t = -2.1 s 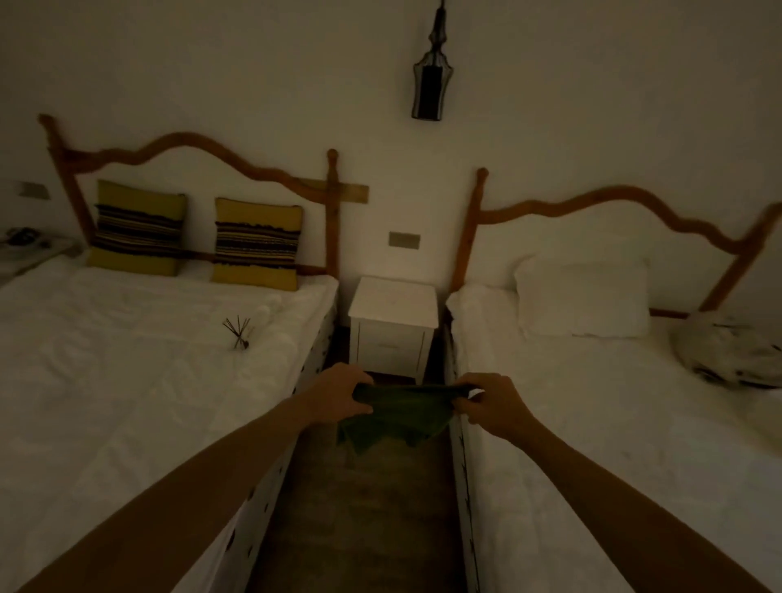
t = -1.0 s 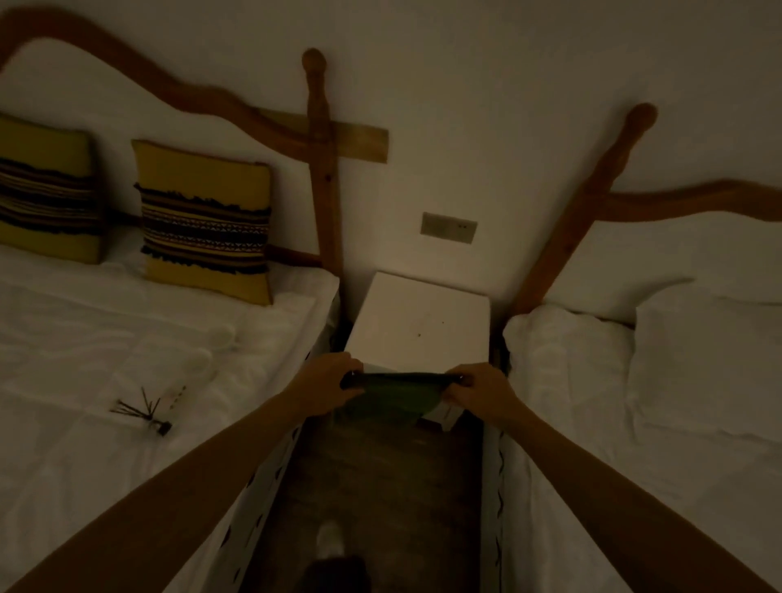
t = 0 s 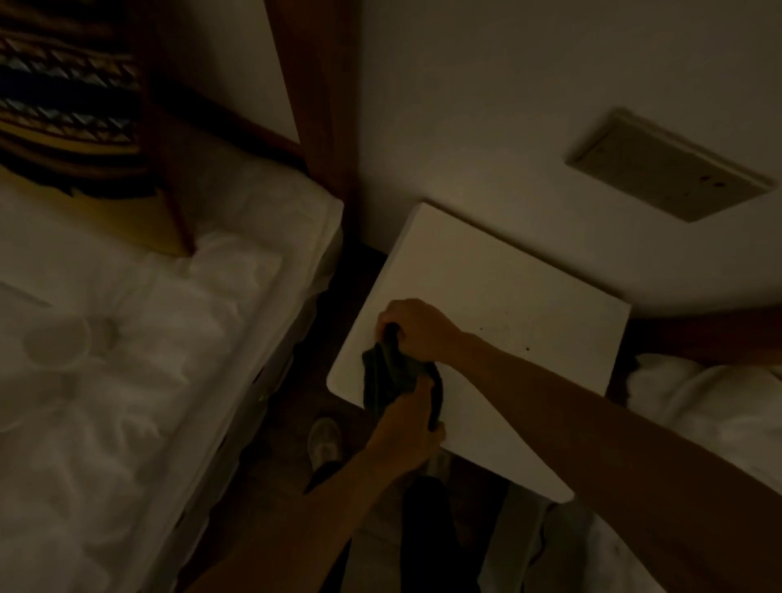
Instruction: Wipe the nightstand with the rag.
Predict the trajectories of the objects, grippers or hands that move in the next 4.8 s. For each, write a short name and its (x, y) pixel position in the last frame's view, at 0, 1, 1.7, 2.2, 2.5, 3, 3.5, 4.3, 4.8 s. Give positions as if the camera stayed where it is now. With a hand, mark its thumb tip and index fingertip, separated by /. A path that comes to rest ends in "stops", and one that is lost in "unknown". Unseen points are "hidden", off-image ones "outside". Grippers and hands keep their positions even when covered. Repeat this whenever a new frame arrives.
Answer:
dark green rag: (393, 373) (416, 288) (512, 299) (491, 360) (464, 387) (451, 369) (563, 339) (547, 314) (565, 454)
left hand: (447, 418)/(426, 371) (367, 300)/(363, 289) (405, 302)/(379, 275) (404, 304)/(380, 276) (404, 306)/(381, 276) (410, 308)/(390, 276) (424, 325)/(428, 291) stops
right hand: (408, 339)/(384, 343) (369, 302)/(362, 273) (491, 286)/(503, 261) (452, 341)/(491, 322) (421, 392)/(445, 359) (417, 384)/(412, 353) (535, 329)/(554, 308) (520, 302)/(525, 282) (557, 452)/(575, 436)

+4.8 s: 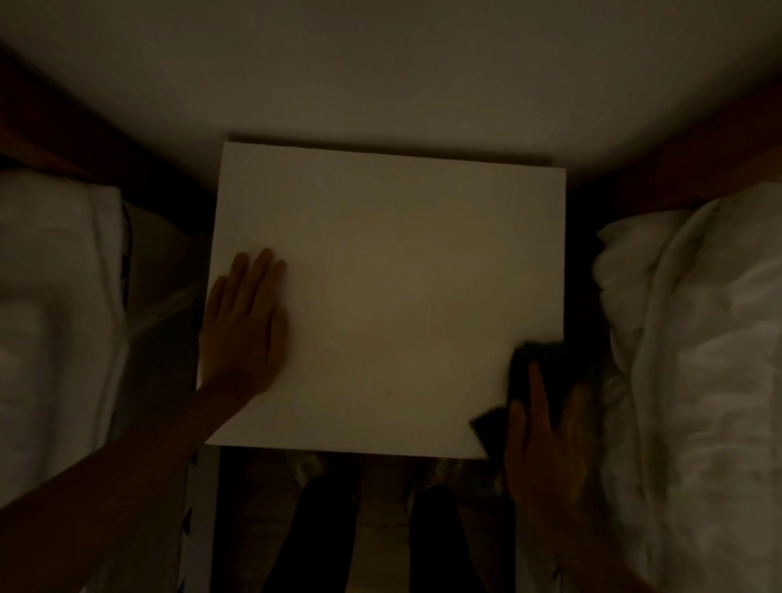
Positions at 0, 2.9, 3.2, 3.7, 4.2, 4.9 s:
dark green rag: (533, 401) (182, 485) outside outside hidden hidden
left hand: (277, 307)/(274, 262) (93, 537)/(147, 476) outside/(65, 531) unknown
right hand: (520, 404)/(542, 372) (206, 482)/(218, 453) outside outside unknown

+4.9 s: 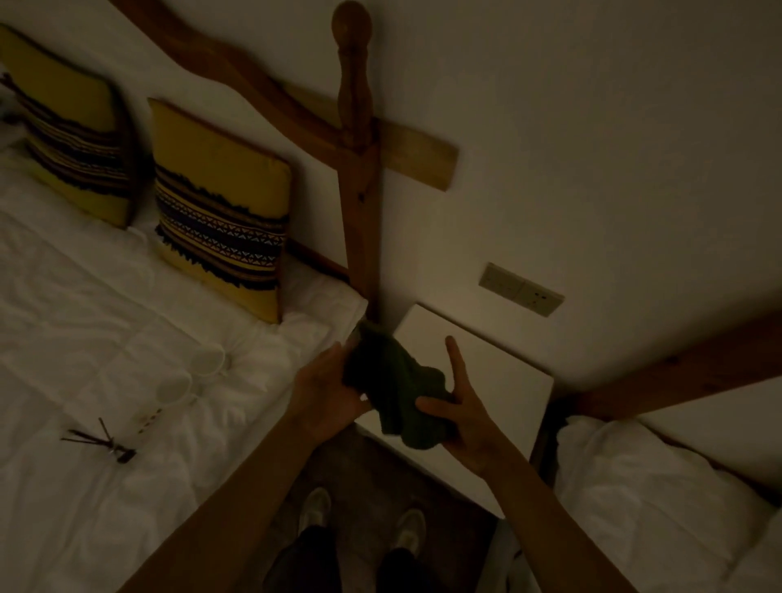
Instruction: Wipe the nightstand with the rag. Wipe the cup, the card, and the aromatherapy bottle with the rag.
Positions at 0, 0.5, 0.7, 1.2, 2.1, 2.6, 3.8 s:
dark green rag: (398, 386) (407, 410) (409, 409) (425, 396) (408, 371) (358, 376) (272, 328)
left hand: (343, 348)/(374, 348) (388, 423)/(383, 362) (382, 405)/(384, 396) (423, 406)/(409, 379) (391, 345)/(382, 337) (356, 357)/(349, 380) (230, 358)/(203, 344)
right hand: (409, 411)/(437, 341) (414, 423)/(421, 373) (421, 426)/(424, 395) (439, 377)/(442, 370) (409, 349)/(410, 338) (358, 352)/(357, 352) (265, 318)/(281, 315)

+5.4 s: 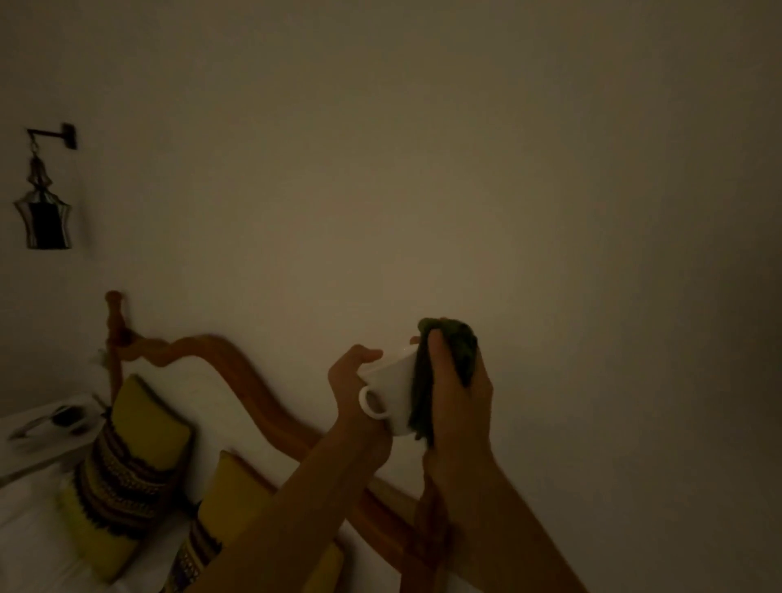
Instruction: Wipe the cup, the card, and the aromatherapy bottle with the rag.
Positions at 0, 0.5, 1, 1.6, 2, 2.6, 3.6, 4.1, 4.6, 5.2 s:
dark green rag: hidden hidden (414, 308) (414, 294) (391, 299) (364, 294) (354, 336) (352, 331) (350, 325) (304, 364)
white ceramic cup: hidden hidden (375, 298) (364, 293) (350, 294) (317, 291) (276, 289) (269, 310) (261, 331) (256, 304)

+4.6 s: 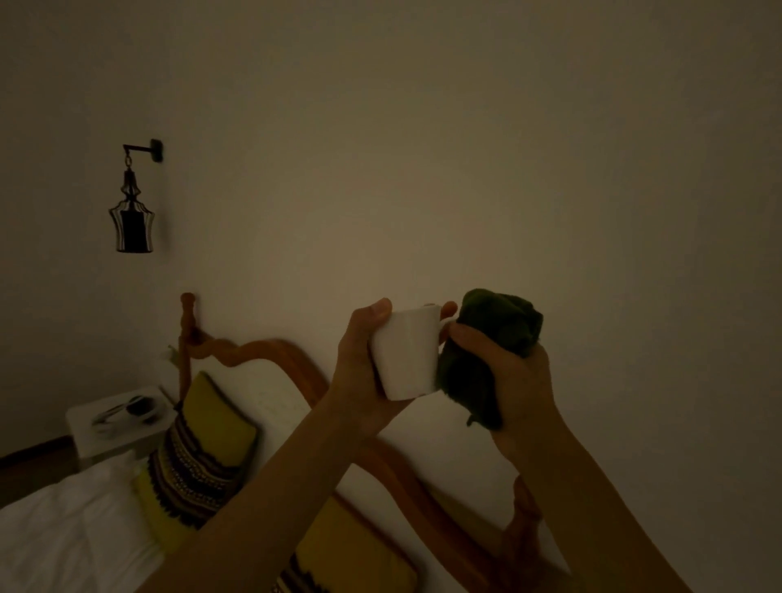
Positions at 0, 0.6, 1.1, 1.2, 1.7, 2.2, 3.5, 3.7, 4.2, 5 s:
dark green rag: (486, 348) (445, 388) (474, 354) (463, 376) (419, 414) (426, 439) outside outside outside (393, 484)
white ceramic cup: (407, 352) (394, 322) (407, 344) (391, 317) (385, 321) (375, 381) outside outside outside hidden
white ceramic cup: hidden hidden hidden hidden hidden hidden outside outside outside (347, 467)
left hand: (401, 310)/(442, 309) (387, 276)/(414, 284) (427, 312)/(430, 304) (397, 281)/(409, 281) (385, 284)/(391, 297) (398, 365)/(368, 341) outside outside outside (359, 454)/(343, 422)
right hand: (458, 337)/(466, 315) (416, 358)/(437, 330) (465, 302)/(456, 314) (449, 331)/(452, 332) (402, 384)/(415, 369) (419, 407)/(420, 406) outside outside outside (384, 455)/(399, 437)

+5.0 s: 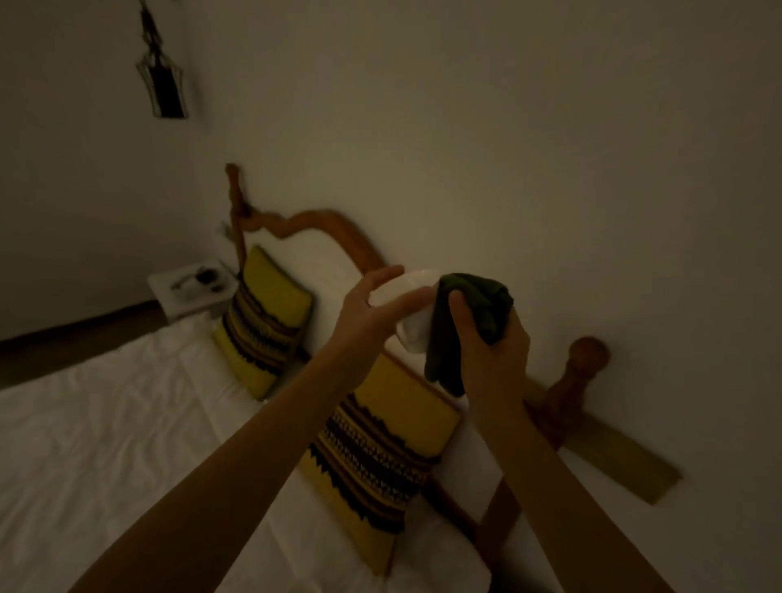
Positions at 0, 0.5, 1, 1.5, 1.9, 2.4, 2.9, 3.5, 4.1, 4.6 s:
dark green rag: (462, 325) (616, 196) (612, 201) (577, 207) (603, 186) (614, 205) (625, 187) (620, 186) (631, 192) (608, 180)
white ceramic cup: (413, 311) (541, 226) (544, 204) (512, 200) (519, 188) (540, 207) (534, 205) (548, 182) (554, 165) (551, 150)
left hand: (429, 296)/(407, 272) (562, 152)/(549, 180) (535, 122)/(559, 179) (498, 130)/(528, 174) (493, 111)/(529, 165) (531, 128)/(552, 182) (570, 208)/(562, 194) (559, 155)/(567, 164) (562, 106)/(546, 145) (606, 114)/(609, 119)
right hand: (455, 297)/(469, 284) (622, 147)/(620, 147) (639, 142)/(634, 142) (597, 155)/(584, 155) (624, 120)/(625, 113) (651, 144)/(621, 144) (624, 159)/(673, 124) (605, 174)/(632, 119) (618, 154)/(687, 67) (627, 134)/(647, 65)

